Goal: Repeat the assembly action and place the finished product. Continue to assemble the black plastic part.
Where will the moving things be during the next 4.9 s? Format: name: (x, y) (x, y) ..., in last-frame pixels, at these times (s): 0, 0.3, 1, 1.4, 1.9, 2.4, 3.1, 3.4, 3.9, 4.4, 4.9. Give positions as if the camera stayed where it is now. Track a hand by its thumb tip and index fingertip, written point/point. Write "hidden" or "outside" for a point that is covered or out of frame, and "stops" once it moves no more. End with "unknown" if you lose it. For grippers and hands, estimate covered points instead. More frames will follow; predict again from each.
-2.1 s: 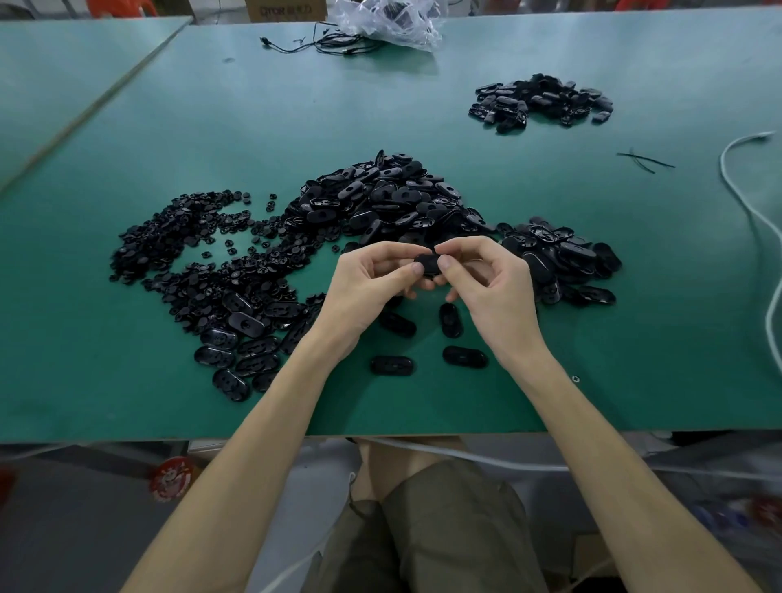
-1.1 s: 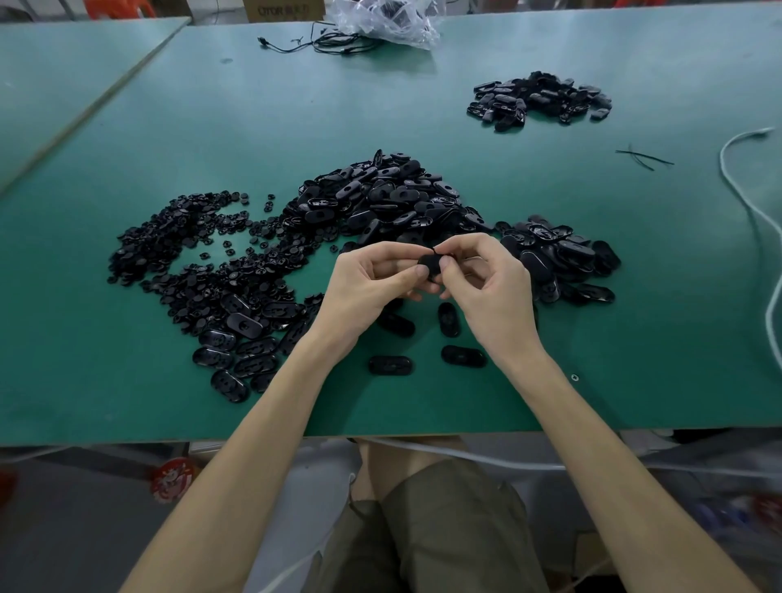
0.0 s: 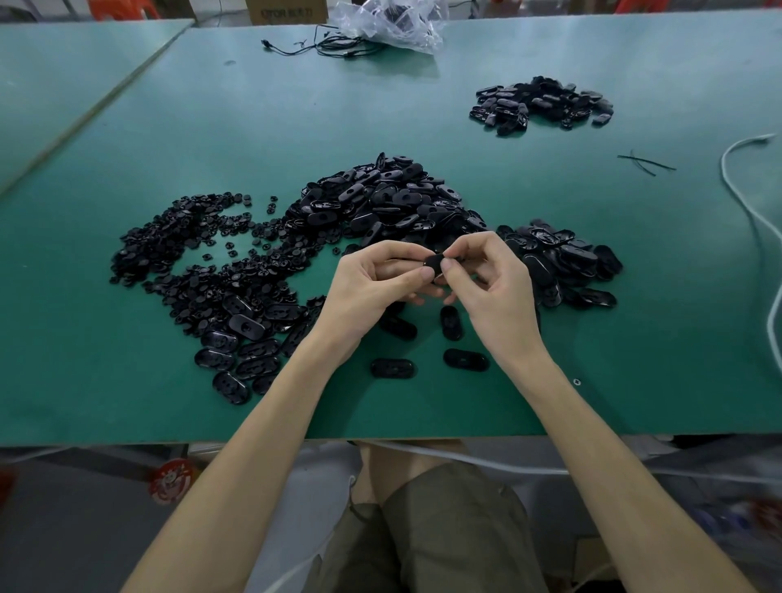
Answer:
black oval plastic part: (435, 264) (434, 265) (426, 270) (433, 271) (432, 272) (418, 278) (429, 274) (414, 252) (414, 252) hidden hidden
left hand: (429, 273)/(428, 259) (428, 276)/(425, 259) (424, 273)/(422, 264) (423, 280)/(425, 265) (426, 278)/(426, 267) (416, 285)/(420, 273) (422, 280)/(421, 267) (405, 260)/(403, 248) (401, 256)/(399, 246) (507, 247)/(518, 241) (441, 233)/(466, 217)
right hand: (445, 262)/(448, 257) (443, 262)/(450, 258) (437, 270)/(432, 263) (441, 270)/(438, 258) (439, 272)/(436, 261) (430, 279)/(429, 267) (441, 271)/(439, 263) (429, 280)/(430, 258) (387, 324)/(397, 290) (405, 304)/(423, 267) (409, 298)/(411, 282)

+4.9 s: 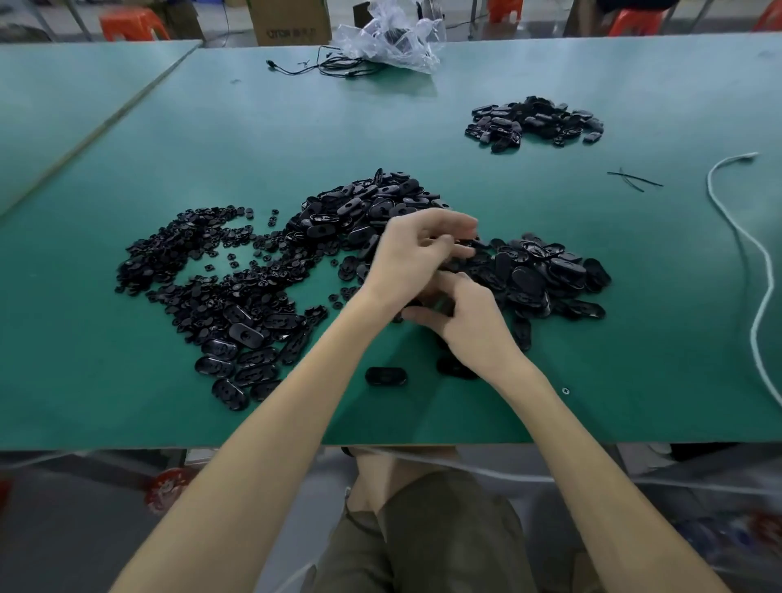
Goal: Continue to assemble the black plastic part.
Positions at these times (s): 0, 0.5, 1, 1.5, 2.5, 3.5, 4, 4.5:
black oval plastic part: hidden (425, 300) (424, 286) (423, 288) (415, 286) (420, 270) (427, 264) (425, 264)
left hand: (437, 248)/(462, 232) (301, 262)/(289, 249) (310, 256)/(316, 251) (328, 252)/(332, 250) (334, 258)/(335, 248) (400, 268)/(405, 254) (407, 273)/(399, 262) (409, 272)/(406, 267)
right hand: (406, 312)/(408, 297) (411, 294)/(415, 281) (428, 282)/(429, 276) (432, 281)/(429, 266) (423, 277)/(426, 295) (434, 278)/(430, 284) (440, 273)/(440, 269) (440, 270)/(440, 271)

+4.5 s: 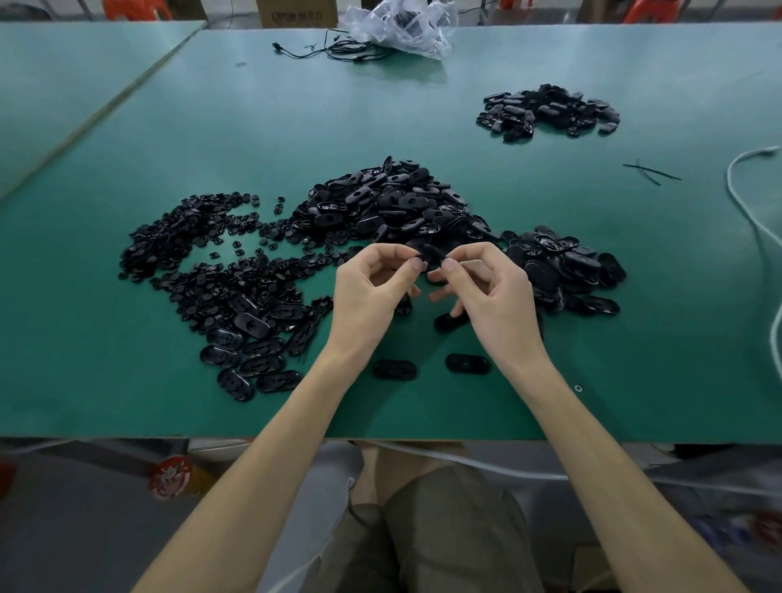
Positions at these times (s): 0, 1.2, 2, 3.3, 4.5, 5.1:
left hand: (417, 265)/(414, 259) (426, 272)/(428, 271) (422, 273)/(406, 271) (425, 272)/(426, 251) (419, 274)/(426, 262) (423, 277)/(430, 265)
right hand: (448, 263)/(448, 265) (436, 280)/(446, 258) (438, 280)/(443, 268) (440, 276)/(434, 269) stops

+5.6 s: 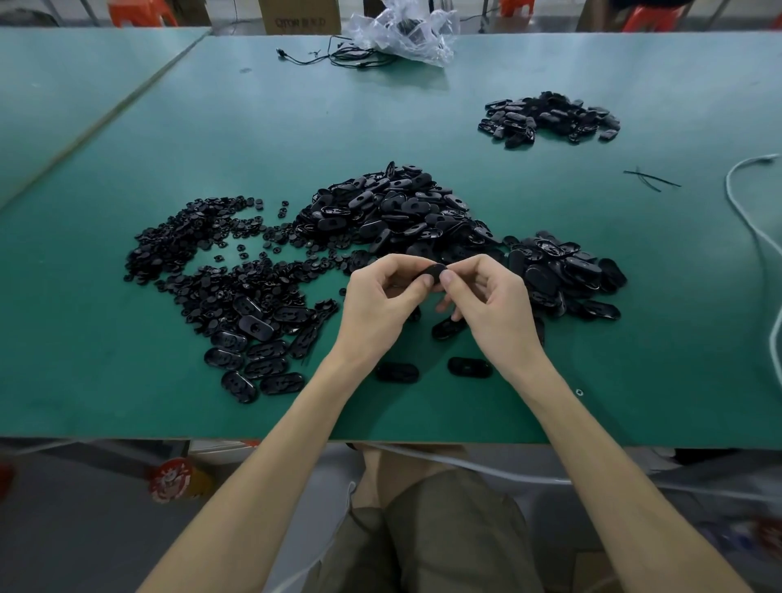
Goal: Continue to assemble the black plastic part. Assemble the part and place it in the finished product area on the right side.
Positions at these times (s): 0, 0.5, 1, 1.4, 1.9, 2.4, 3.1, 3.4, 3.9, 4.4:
black oval plastic part: (434, 273) (493, 242) hidden hidden hidden hidden hidden hidden hidden hidden
black oval plastic part: (414, 313) (412, 310) (410, 307) (408, 305) (415, 292) (431, 275) (430, 274) (430, 273) (430, 278) (431, 280)
left hand: (425, 281)/(428, 270) (489, 249)/(504, 239) (494, 246)/(518, 236) (334, 240)/(350, 232) (335, 259)/(334, 254) (412, 255)/(413, 261) (399, 248)/(409, 271) (397, 250)/(404, 268) (409, 250)/(412, 277) (418, 264)/(418, 270)
right hand: (445, 276)/(443, 277) (427, 313)/(428, 289) (418, 315)/(421, 294) (402, 317)/(402, 291) (427, 290)/(418, 289) (451, 272)/(441, 265) (447, 273)/(440, 266) (446, 274)/(441, 265) stops

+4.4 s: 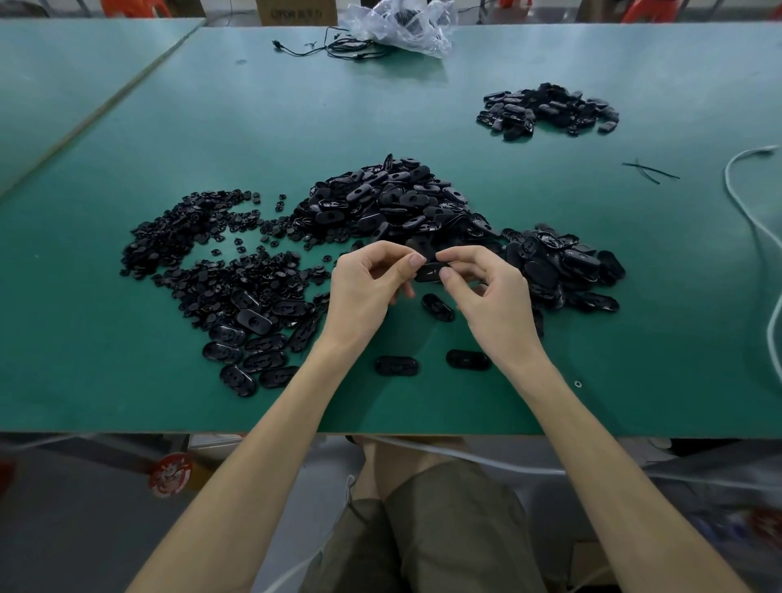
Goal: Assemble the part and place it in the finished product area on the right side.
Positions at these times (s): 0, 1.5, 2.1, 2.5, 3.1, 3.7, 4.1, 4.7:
black oval plastic part: (430, 271) (430, 268) (432, 269) (424, 262) (415, 253) (436, 268) (432, 269) (420, 272)
left hand: (417, 256)/(417, 261) (422, 268)/(419, 267) (424, 271)/(417, 269) (429, 266)/(407, 248) (420, 259)/(420, 256) (430, 278)/(437, 254) (426, 277)/(433, 258) (413, 278)/(433, 262)
right hand: (444, 271)/(439, 258) (432, 285)/(438, 267) (431, 286)/(438, 266) (433, 281)/(440, 262) (433, 276)/(431, 262) (449, 263)/(446, 254) (448, 266)/(443, 257) (436, 277)/(436, 262)

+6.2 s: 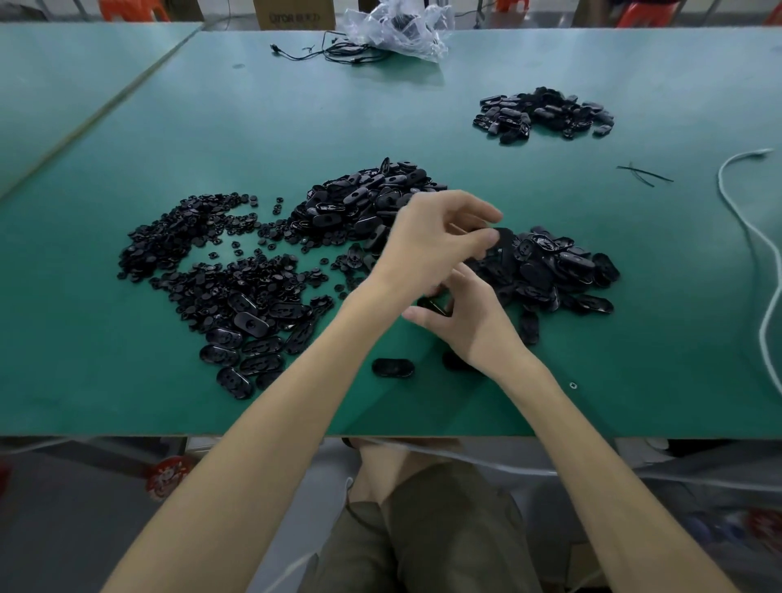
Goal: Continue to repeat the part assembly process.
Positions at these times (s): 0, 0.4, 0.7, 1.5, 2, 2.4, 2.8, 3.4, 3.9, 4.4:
black oval plastic part: (433, 307) (435, 305) (437, 303) (438, 278) (442, 276) (437, 269) (431, 270) stops
left hand: (484, 238)/(491, 222) (509, 252)/(534, 241) (392, 241)/(422, 229) (334, 256)/(334, 257) (333, 251)/(340, 248) (410, 264)/(411, 260) (407, 267)/(410, 261) (414, 274)/(417, 268) (413, 274)/(417, 268) (418, 280)/(419, 275)
right hand: (403, 307)/(418, 285) (424, 311)/(429, 300) (434, 292)/(420, 285) (443, 283)/(439, 269) (441, 280)/(441, 272) (442, 277)/(444, 264) (436, 275)/(435, 262) (435, 287)/(435, 260) (437, 285)/(431, 260) (438, 275)/(436, 252)

